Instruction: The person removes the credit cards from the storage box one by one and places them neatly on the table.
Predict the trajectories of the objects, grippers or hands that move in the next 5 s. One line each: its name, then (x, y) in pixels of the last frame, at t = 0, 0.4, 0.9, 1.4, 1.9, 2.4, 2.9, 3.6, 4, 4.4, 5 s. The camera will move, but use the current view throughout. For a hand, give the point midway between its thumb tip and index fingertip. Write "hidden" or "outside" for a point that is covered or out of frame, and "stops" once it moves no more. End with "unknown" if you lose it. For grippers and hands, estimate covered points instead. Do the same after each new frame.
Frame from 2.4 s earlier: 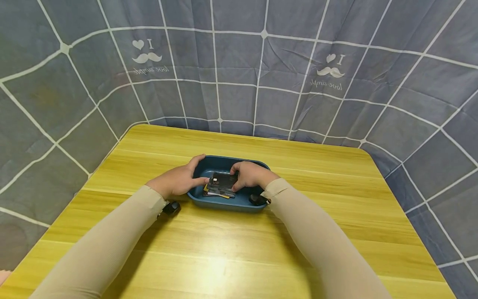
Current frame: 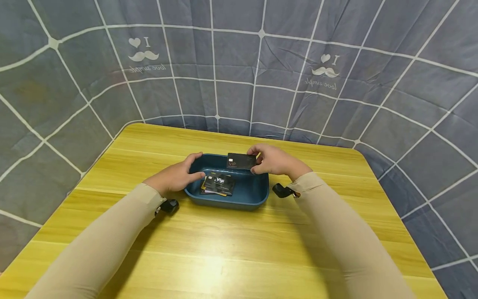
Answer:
black credit card: (241, 161) (265, 156) (281, 155) (289, 158) (293, 166) (291, 170) (291, 170) stops
right hand: (247, 164) (270, 159) (286, 157) (294, 160) (297, 168) (295, 173) stops

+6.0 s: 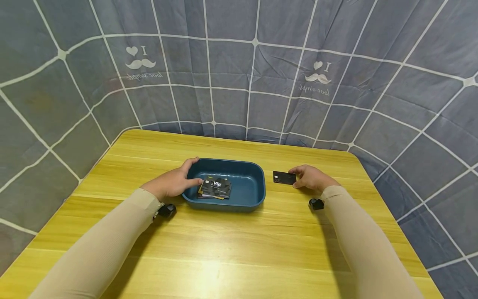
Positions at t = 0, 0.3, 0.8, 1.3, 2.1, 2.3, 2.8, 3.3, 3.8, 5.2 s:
right hand: (288, 180) (288, 179) (292, 168) (245, 155) (215, 174) (218, 179) stops

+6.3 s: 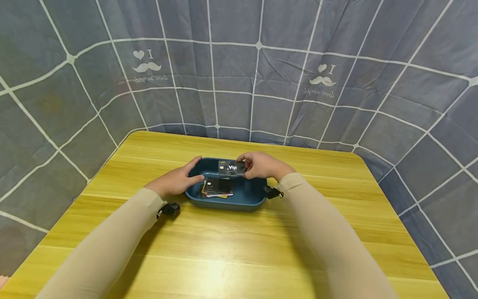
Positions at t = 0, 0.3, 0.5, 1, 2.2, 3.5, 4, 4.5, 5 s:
dark VIP card: (232, 168) (242, 163) (251, 162) (282, 164) (315, 180) stops
right hand: (238, 169) (249, 165) (258, 163) (289, 166) (322, 182) (318, 183) stops

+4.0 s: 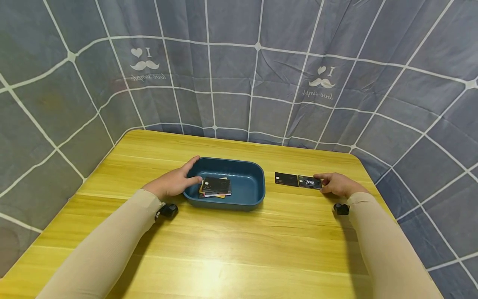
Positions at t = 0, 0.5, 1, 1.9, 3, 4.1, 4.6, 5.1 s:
right hand: (315, 184) (315, 184) (316, 184) (319, 183) (229, 161) (220, 187) stops

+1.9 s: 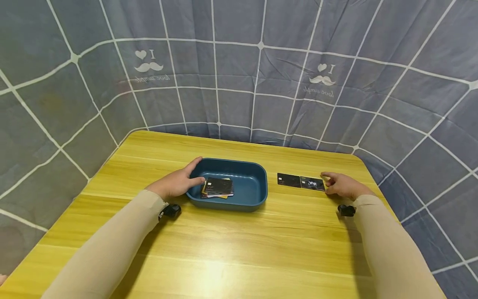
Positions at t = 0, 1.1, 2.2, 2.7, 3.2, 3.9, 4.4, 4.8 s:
black credit card: (219, 186) (219, 186) (220, 186) (218, 187) (216, 187) (219, 180) (243, 166) (283, 159)
right hand: (321, 184) (231, 162) (222, 187) (222, 189) (220, 189) (225, 180) (250, 166) (290, 162)

